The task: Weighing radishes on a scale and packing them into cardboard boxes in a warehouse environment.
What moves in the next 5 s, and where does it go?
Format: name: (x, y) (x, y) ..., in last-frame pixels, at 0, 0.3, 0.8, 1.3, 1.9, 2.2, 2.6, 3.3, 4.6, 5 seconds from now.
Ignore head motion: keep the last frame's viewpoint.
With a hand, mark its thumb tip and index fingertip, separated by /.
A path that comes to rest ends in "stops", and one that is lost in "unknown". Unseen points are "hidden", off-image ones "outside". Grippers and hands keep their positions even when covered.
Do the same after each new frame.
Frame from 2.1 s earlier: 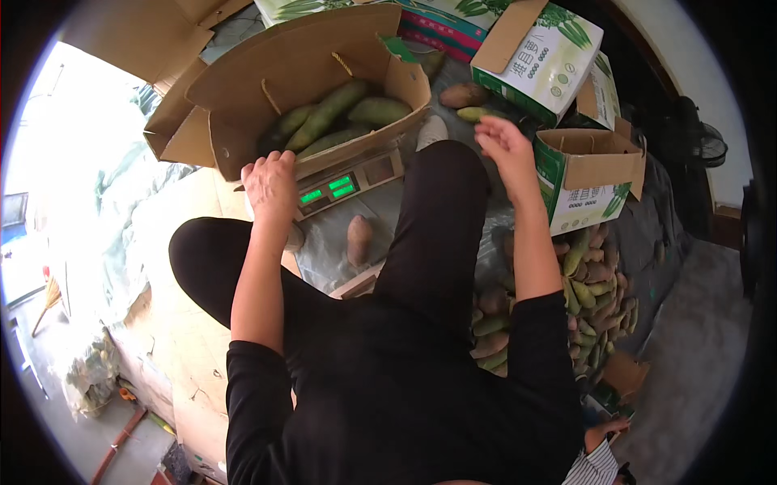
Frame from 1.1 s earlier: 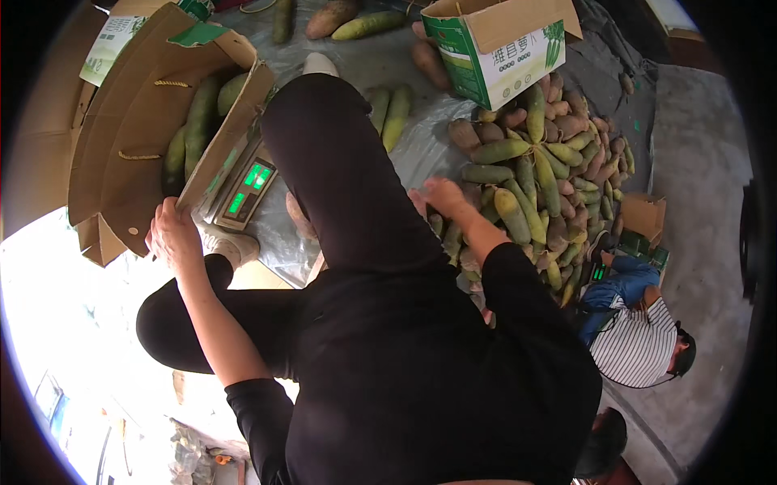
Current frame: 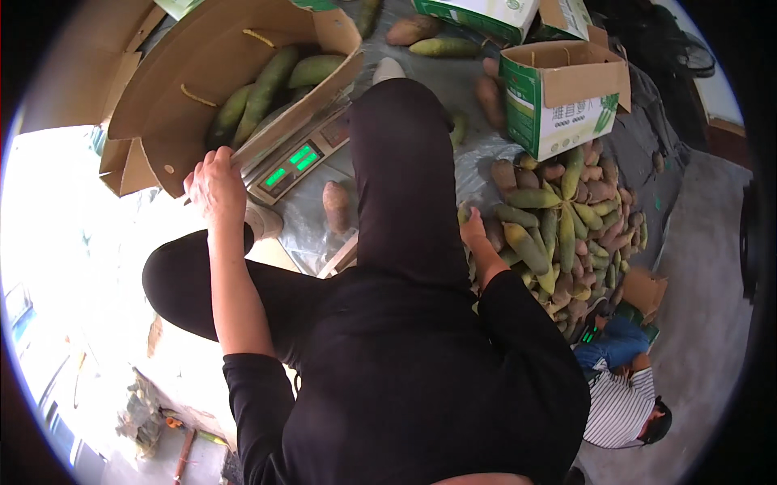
green radish: (464, 215) (461, 215) (466, 134) (276, 49) (241, 107) stops
thick yellow-green radish: (526, 247) (526, 247) (526, 247) (526, 247) (526, 247) (526, 247) (526, 247) (526, 247) (504, 125) (378, 2)
left hand: (233, 167)/(228, 156) (228, 172)/(224, 164) (231, 166)/(231, 160) (233, 168)/(231, 160) (247, 160)/(235, 142) (243, 156)/(224, 140) (239, 155)/(224, 143) (231, 151)/(220, 141) (239, 154)/(227, 146) (242, 154)/(228, 146)
right hand: (449, 226)/(467, 205) (451, 229)/(460, 224) (460, 166)/(466, 133) (302, 29)/outside (457, 162)/(449, 164) (440, 183)/(429, 190) (410, 186)/(402, 192) (462, 206)/(465, 200) (494, 137)/(515, 114) (356, 28)/outside

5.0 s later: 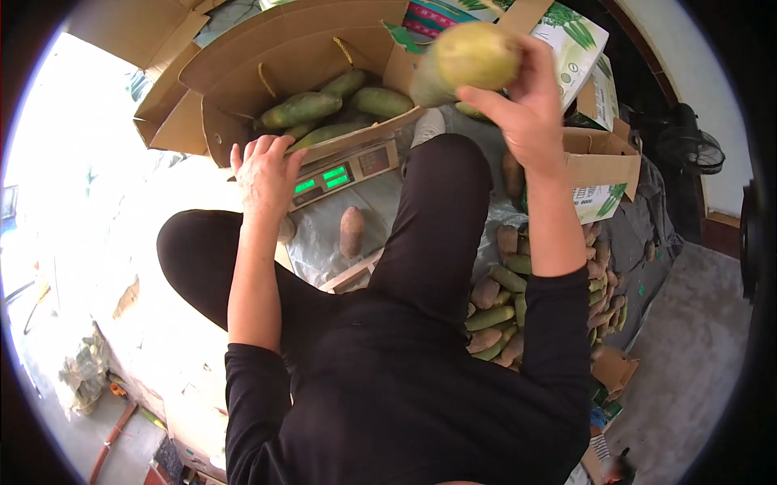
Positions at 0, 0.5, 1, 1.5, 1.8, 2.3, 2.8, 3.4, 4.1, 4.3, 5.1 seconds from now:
green cardboard box with rope handles: (310, 87) (310, 87) (310, 87) (310, 87) (310, 87) (310, 82) (324, 83) (259, 91) (195, 310) (232, 341) (213, 349)
thick yellow-green radish: (464, 63) (329, 117) (329, 117) (329, 117) (329, 117) (329, 117) (329, 117) (329, 117) (329, 117) (329, 117) hidden
left hand: (301, 152)/(290, 141) (298, 151)/(287, 143) (296, 150)/(283, 141) (287, 143)/(280, 131) (213, 145)/(208, 124) (204, 133)/(200, 127) (235, 126)/(225, 119) (181, 156)/(186, 149) (184, 356)/(186, 351) (215, 379)/(218, 375) (157, 357)/(144, 354)
right hand: (464, 89)/(495, 38) (487, 137)/(489, 126) (462, 230)/(457, 227) (461, 220)/(455, 217) (464, 169)/(462, 161) (431, 77)/(432, 64) (423, 65)/(419, 63) (369, 36)/(363, 31) (203, 257)/(194, 250) (239, 308)/(232, 295) (284, 123)/(271, 109)

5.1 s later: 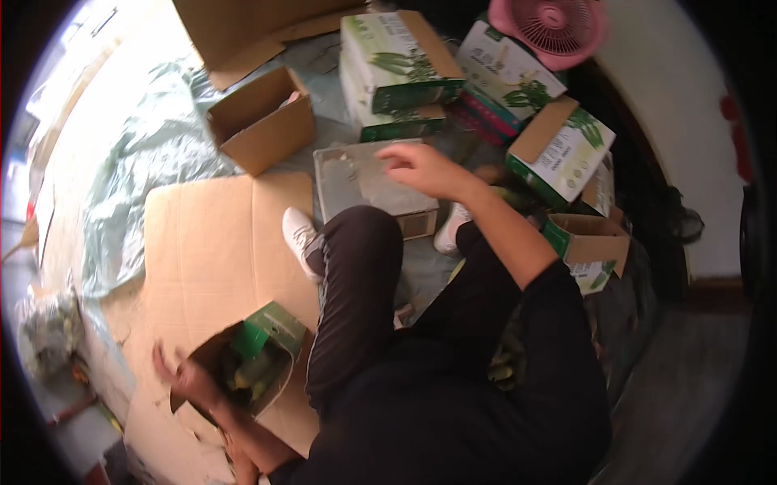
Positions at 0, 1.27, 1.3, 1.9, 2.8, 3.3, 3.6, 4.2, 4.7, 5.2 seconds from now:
green cardboard box with rope handles: (588, 250) (588, 250) (588, 250) (593, 262) (626, 202) (461, 164) (406, 166) (400, 163) (401, 170) (401, 170)
left hand: (175, 352)/(159, 344) (316, 188)/(319, 174) (334, 180)/(339, 163) (402, 198)/(411, 184) (396, 196)/(402, 182) (360, 192)/(364, 161) (338, 194)/(336, 159) (344, 203)/(345, 175) (348, 205)/(349, 180) (348, 209)/(353, 182)
right hand: (393, 173)/(380, 158) (537, 183)/(542, 173) (545, 190)/(552, 182) (578, 280)/(585, 277) (687, 231)/(688, 222) (440, 167)/(450, 160) (408, 204)/(407, 196) (453, 183)/(451, 181) (535, 192)/(535, 181) (454, 271)/(455, 269)

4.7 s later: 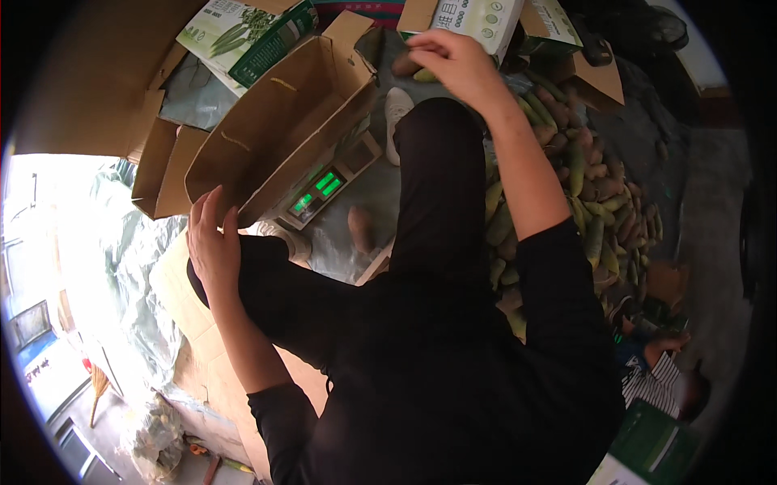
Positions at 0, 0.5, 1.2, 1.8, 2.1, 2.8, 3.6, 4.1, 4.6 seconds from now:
reddish-brown root vegetable: (361, 229) (361, 229) hidden hidden hidden (337, 52) hidden hidden hidden
left hand: (230, 210)/(218, 189) (237, 210)/(225, 186) (258, 210)/(246, 195) (254, 213)/(244, 196) (254, 208)/(247, 197) (243, 207)/(249, 202) (240, 207)/(246, 202) (245, 214)/(241, 196) (273, 194)/(268, 168)
right hand: (416, 56)/(413, 43) (426, 176)/(428, 173) (500, 165)/(497, 162) (460, 215)/(458, 211) (444, 215)/(444, 213) (370, 69)/(369, 53) (353, 66)/(348, 47) (515, 171)/(520, 171) (514, 189)/(525, 183)

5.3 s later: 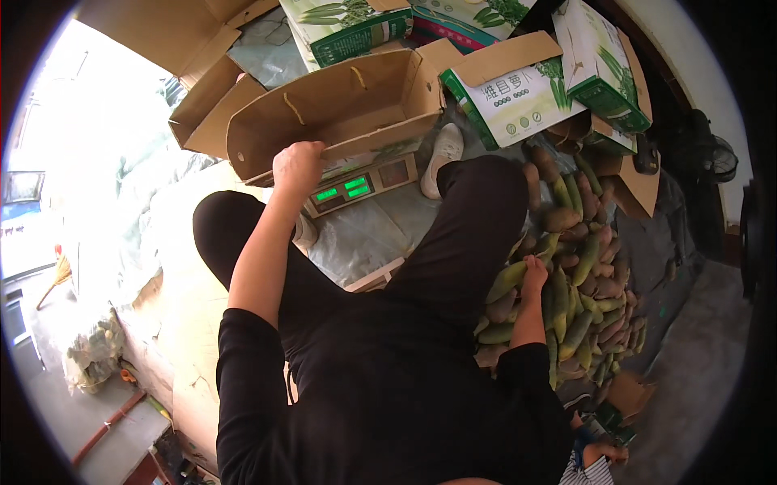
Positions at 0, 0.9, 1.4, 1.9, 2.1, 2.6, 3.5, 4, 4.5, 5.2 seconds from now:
green cardboard box with rope handles: (334, 119) (335, 121) (335, 120) (373, 117) (331, 119) (344, 118) (337, 116) (339, 116) (355, 124) (337, 121)
plump green radish: (507, 280) (418, 78) (384, 105) (360, 125) stops
tapered green radish: (521, 266) (521, 266) (521, 266) (521, 266) (521, 266) (521, 225) (531, 114) (332, 117) stops
left hand: (318, 161)/(318, 156) (317, 168)/(309, 161) (314, 165)/(304, 158) (315, 163)/(308, 154) (304, 168)/(295, 161) (315, 165)/(307, 159) (317, 166)/(310, 160) (314, 165)/(306, 157) (317, 162)/(308, 151) (299, 160)/(290, 149)
right hand: (531, 256)/(526, 257) (449, 30)/(432, 38) (415, 100)/(410, 85) (532, 239)/(534, 236) (514, 236)/(516, 239) (504, 234)/(501, 237) (586, 126)/(566, 132) (474, 64)/(460, 59) (494, 257)/(495, 258) (564, 341)/(570, 344)

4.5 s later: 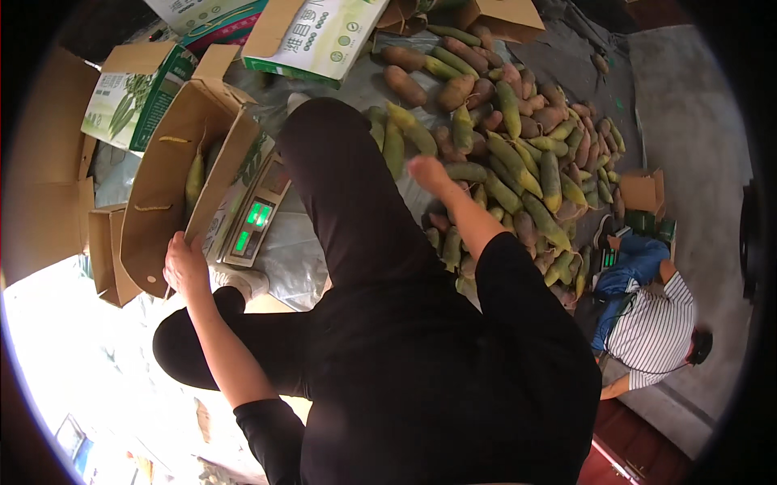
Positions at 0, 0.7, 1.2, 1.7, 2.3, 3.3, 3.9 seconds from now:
green cardboard box with rope handles: (197, 184) (185, 194) (185, 190) (180, 194) (177, 196) (188, 190) (190, 186)
green radish: (546, 223) (546, 223) (546, 223) (515, 215) (286, 65) hidden hidden
right hand: (411, 172)/(412, 171) (537, 189)/(545, 187) (530, 236)/(547, 224) (527, 232)/(538, 216) (339, 83)/(325, 44) (439, 125)/(442, 115) (500, 190)/(512, 186)

